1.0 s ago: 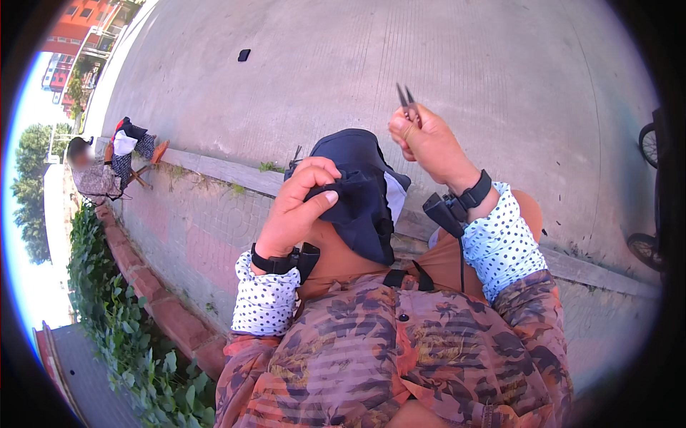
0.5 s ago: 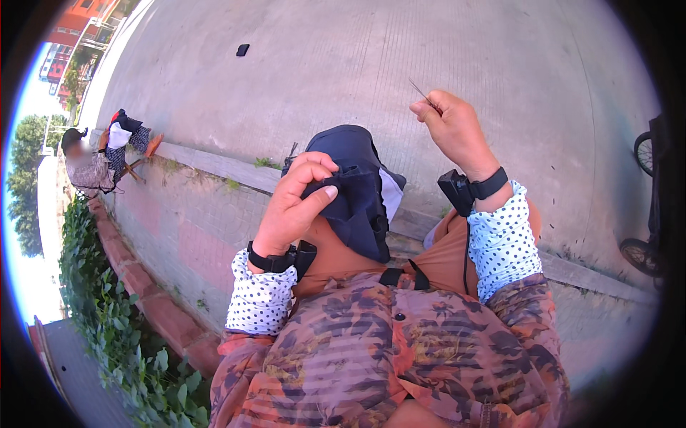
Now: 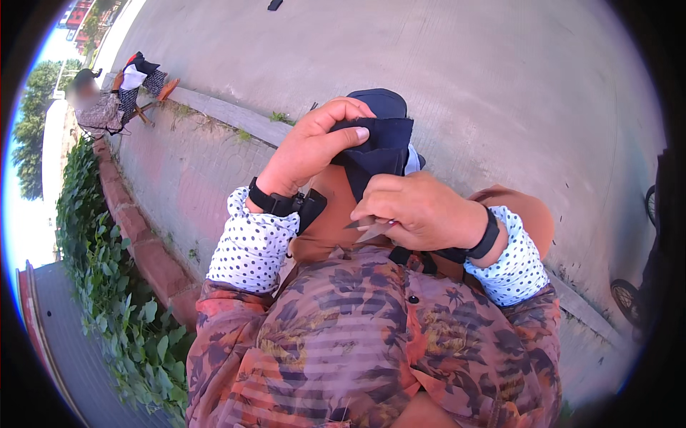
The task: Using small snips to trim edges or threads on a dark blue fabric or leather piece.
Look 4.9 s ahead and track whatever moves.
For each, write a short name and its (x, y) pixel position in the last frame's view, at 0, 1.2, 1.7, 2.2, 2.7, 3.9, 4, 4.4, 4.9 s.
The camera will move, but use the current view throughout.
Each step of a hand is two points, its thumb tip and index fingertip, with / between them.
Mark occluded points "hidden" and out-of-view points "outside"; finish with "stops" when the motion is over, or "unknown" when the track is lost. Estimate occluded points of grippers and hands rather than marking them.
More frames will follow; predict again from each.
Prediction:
small metal thread snips: (377, 225) (396, 149) (399, 142) (400, 131) (409, 117) (383, 153) stops
dark blue fabric garment: (377, 139) (368, 141) (365, 151) (371, 152) (375, 152) (387, 146) stops
left hand: (362, 134)/(364, 131) (363, 165)/(358, 154) (357, 166)/(351, 161) (355, 164)/(350, 163) (346, 161)/(342, 159) stops
right hand: (377, 221)/(364, 209) (381, 160)/(387, 150) (387, 153)/(389, 145) (385, 146)/(385, 145) (390, 131)/(392, 136) (390, 161)/(390, 172) (387, 161)/(388, 172) (382, 160)/(390, 170) (385, 160)/(395, 173)

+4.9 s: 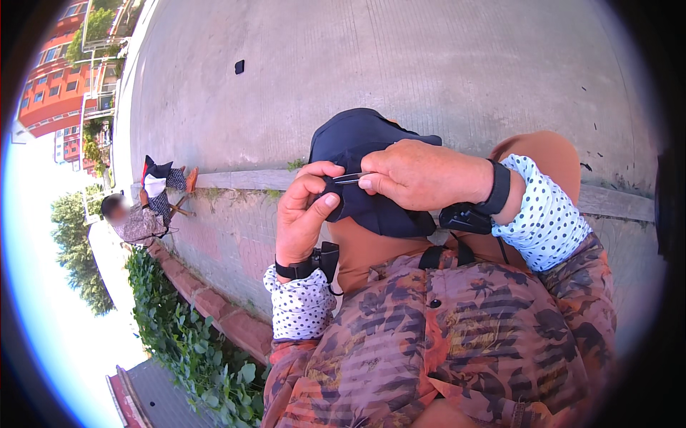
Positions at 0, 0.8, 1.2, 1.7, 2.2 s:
small metal thread snips: (358, 178) (354, 177) (352, 174) (371, 91) (357, 153)
right hand: (364, 184)/(384, 187) (361, 188)/(379, 189) (358, 184)/(369, 188) (366, 106)/(367, 120) (354, 181)/(355, 165)

